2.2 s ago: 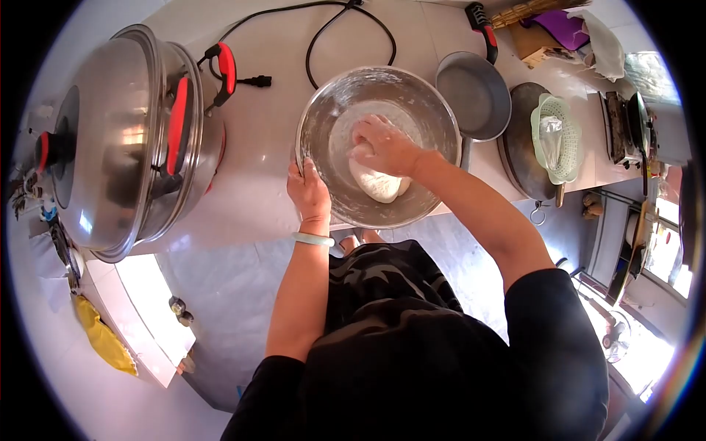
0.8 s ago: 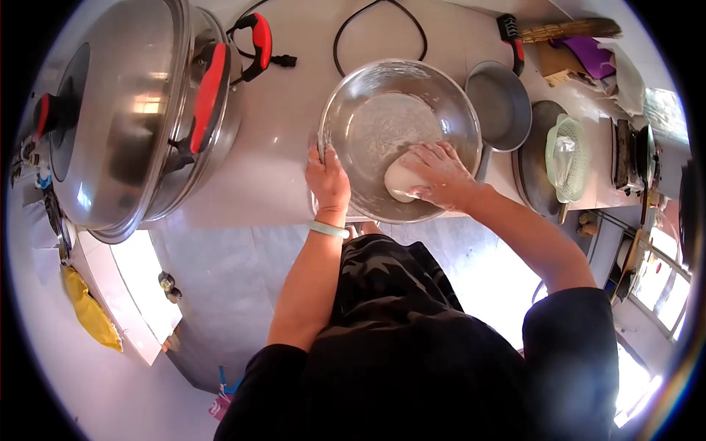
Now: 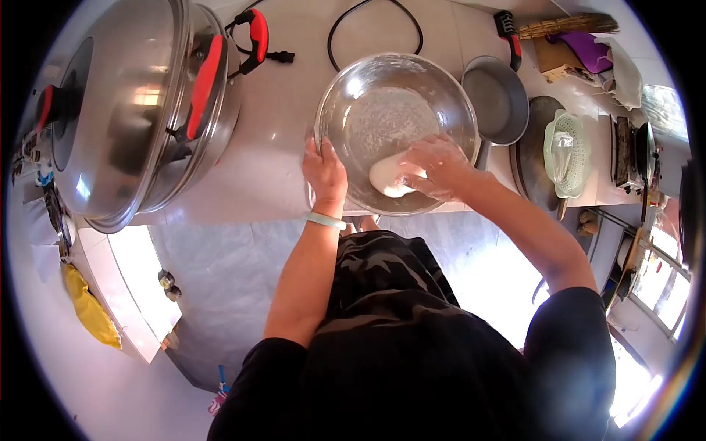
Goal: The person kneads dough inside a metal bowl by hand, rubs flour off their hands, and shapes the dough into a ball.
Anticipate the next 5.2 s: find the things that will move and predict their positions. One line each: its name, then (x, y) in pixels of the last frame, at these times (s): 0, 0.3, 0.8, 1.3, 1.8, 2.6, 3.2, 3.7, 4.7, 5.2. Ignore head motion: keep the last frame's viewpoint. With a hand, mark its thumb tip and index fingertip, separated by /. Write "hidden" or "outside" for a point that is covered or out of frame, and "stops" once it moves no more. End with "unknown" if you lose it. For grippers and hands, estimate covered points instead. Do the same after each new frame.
white dough ball: (395, 174) (398, 182) (399, 149) (383, 119) (381, 126) (388, 138) (391, 133) (387, 130) (380, 127) (380, 127)
left hand: (324, 139)/(324, 138) (325, 139)/(324, 137) (324, 139)/(326, 141) (326, 141)/(321, 133) (325, 140)/(325, 137) (357, 138)/(347, 137) (371, 116)/(346, 111) (385, 123)/(362, 108) (425, 92)/(439, 105) (418, 94)/(428, 106)
right hand: (402, 180)/(398, 151) (401, 207)/(381, 171) (367, 135)/(371, 123) (365, 147)/(369, 103) (351, 136)/(357, 105) (407, 114)/(400, 106) (405, 115)/(409, 104) (393, 123)/(393, 101) (469, 96)/(427, 75) (503, 111)/(441, 77)

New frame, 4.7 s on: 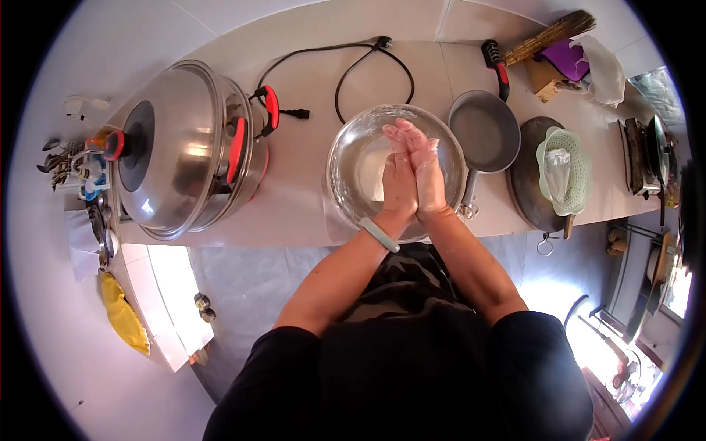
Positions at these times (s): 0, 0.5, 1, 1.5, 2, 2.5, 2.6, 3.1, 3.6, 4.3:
left hand: (397, 139)/(418, 147) (394, 141)/(409, 148) (368, 149)/(397, 146) (380, 141)/(402, 151) (404, 166)/(396, 154) (413, 169)/(420, 158) (415, 167)/(420, 159) (404, 158)/(409, 164) (408, 163)/(420, 157) (412, 190)/(426, 184)
right hand: (431, 137)/(398, 125) (457, 145)/(404, 126) (389, 153)/(380, 144) (399, 135)/(383, 133) (424, 147)/(392, 136) (455, 155)/(407, 138) (455, 153)/(409, 139) (425, 162)/(398, 151) (465, 153)/(412, 136) (468, 154)/(417, 135)

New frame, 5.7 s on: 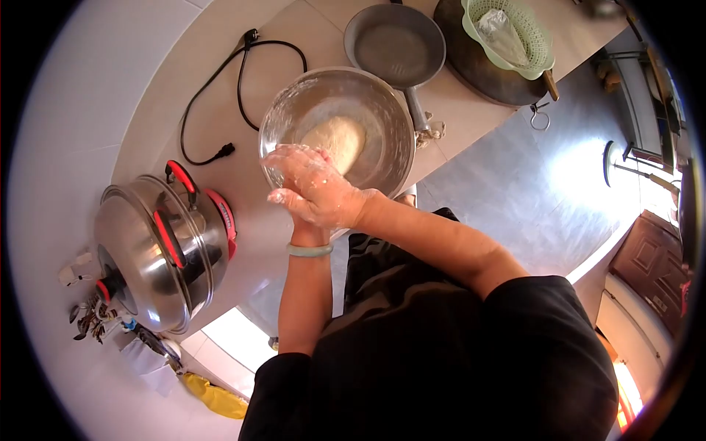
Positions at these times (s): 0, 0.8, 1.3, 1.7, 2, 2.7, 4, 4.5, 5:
white dough ball: (334, 144) (334, 144) (332, 146) (314, 116) (329, 157) (323, 102) (324, 136) (322, 146) (322, 146)
left hand: (290, 162)/(310, 142) (270, 164)/(305, 141) (281, 180)/(258, 166) (280, 181)/(257, 169) (277, 182)/(258, 171) (278, 179)/(257, 167) stops
right hand: (274, 201)/(268, 161) (296, 169)/(288, 145) (326, 169)/(298, 145) (288, 126)/(283, 106) (334, 198)/(308, 172) (309, 107)/(307, 79) (307, 156)/(314, 111) (333, 119)/(337, 104) (322, 114)/(327, 94)

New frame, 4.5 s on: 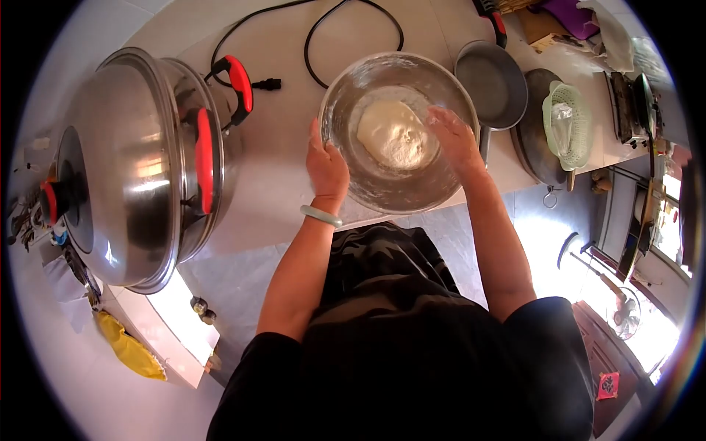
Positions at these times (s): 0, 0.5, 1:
left hand: (329, 143)/(315, 120) (329, 141)/(312, 118) (328, 194)/(309, 172)
right hand: (427, 119)/(428, 107) (414, 108)/(420, 91) (464, 197)/(457, 192)

